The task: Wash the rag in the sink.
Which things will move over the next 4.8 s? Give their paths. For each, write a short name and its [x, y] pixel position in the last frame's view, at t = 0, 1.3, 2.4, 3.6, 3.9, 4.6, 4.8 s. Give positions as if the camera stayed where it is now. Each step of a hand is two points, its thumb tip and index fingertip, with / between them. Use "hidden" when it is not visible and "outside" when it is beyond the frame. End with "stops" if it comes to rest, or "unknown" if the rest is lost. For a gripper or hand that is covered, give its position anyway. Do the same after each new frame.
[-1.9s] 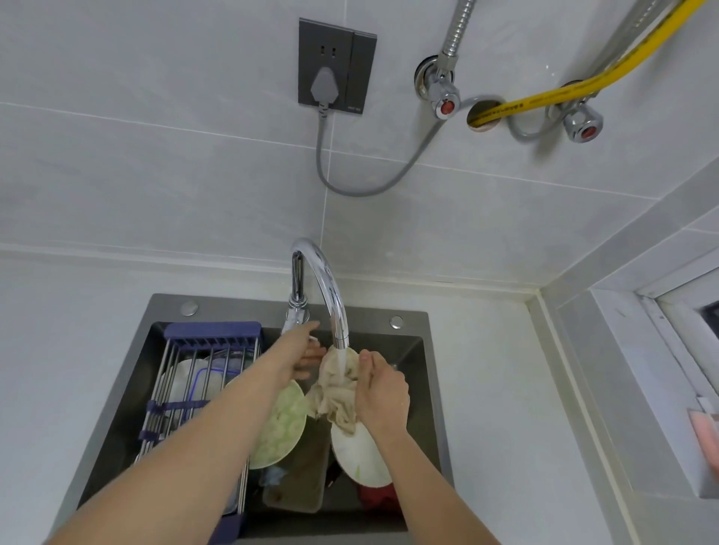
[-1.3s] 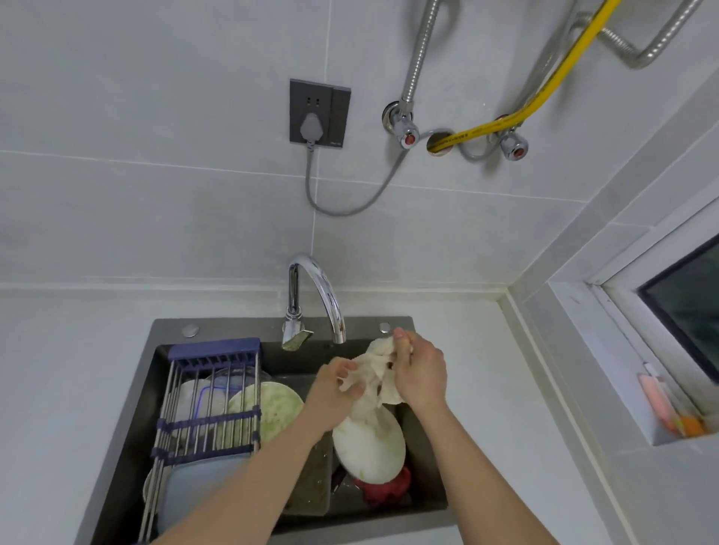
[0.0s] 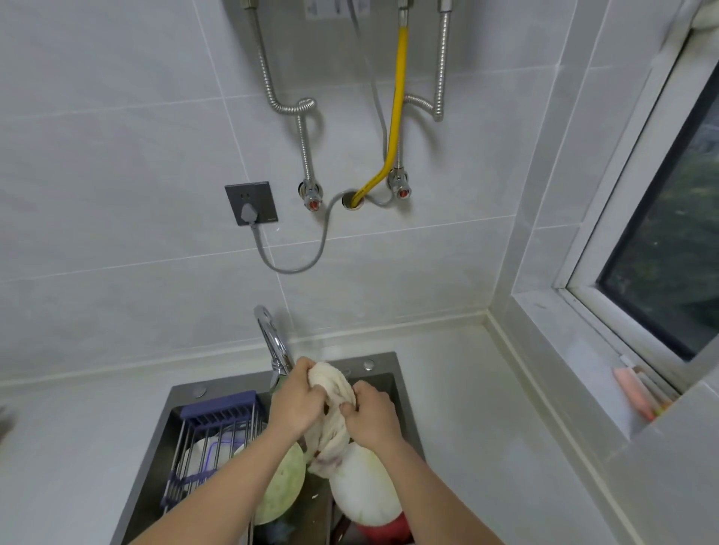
cream rag with red print: [329, 414] [344, 351] [335, 403] [337, 414] [339, 408] [336, 386] [341, 384]
left hand: [316, 392]/[320, 377] [385, 412]/[371, 387] [338, 389]/[350, 404] [336, 443]/[336, 408] [324, 417]/[327, 399] [341, 409]/[344, 384] [344, 398]/[358, 397]
right hand: [342, 402]/[346, 405] [356, 308]/[333, 309] [325, 453]/[322, 429] [345, 423]/[329, 364] [354, 415]/[350, 392] [342, 394]/[370, 340] [370, 360]/[353, 367]

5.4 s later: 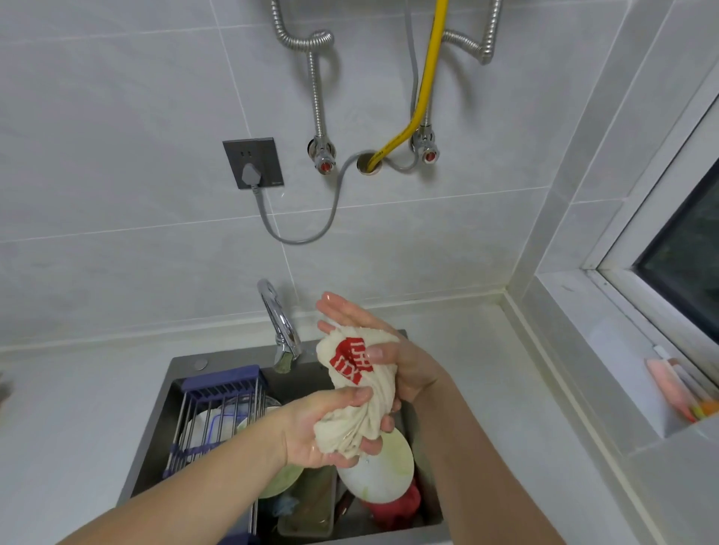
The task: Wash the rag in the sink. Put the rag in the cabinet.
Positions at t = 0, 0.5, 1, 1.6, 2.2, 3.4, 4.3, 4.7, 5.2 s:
cream rag with red print: [356, 388] [359, 381] [366, 380] [358, 397] [329, 406] [345, 376] [474, 439] outside hidden
left hand: [376, 396]/[395, 410] [391, 396]/[392, 402] [397, 410]/[391, 409] [370, 413]/[362, 409] [338, 433]/[342, 432] [361, 395]/[352, 380] [466, 493]/[469, 452] outside unknown
right hand: [347, 346]/[327, 301] [342, 349]/[341, 337] [349, 338]/[352, 332] [345, 367]/[343, 360] [335, 410]/[319, 363] [362, 369]/[337, 344] [489, 460]/[507, 445] unknown

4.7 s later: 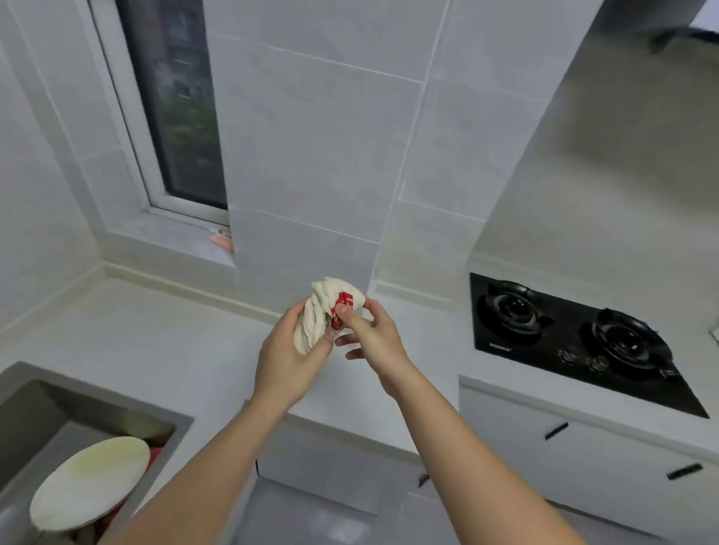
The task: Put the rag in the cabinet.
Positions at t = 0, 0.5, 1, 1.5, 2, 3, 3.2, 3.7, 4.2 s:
cream rag with red print: [326, 311] [613, 329] outside outside outside outside outside outside outside
left hand: [332, 332]/[321, 302] [626, 334]/[616, 315] outside outside outside outside outside outside outside
right hand: [339, 307]/[345, 304] [670, 349]/[661, 341] outside outside outside outside outside outside outside

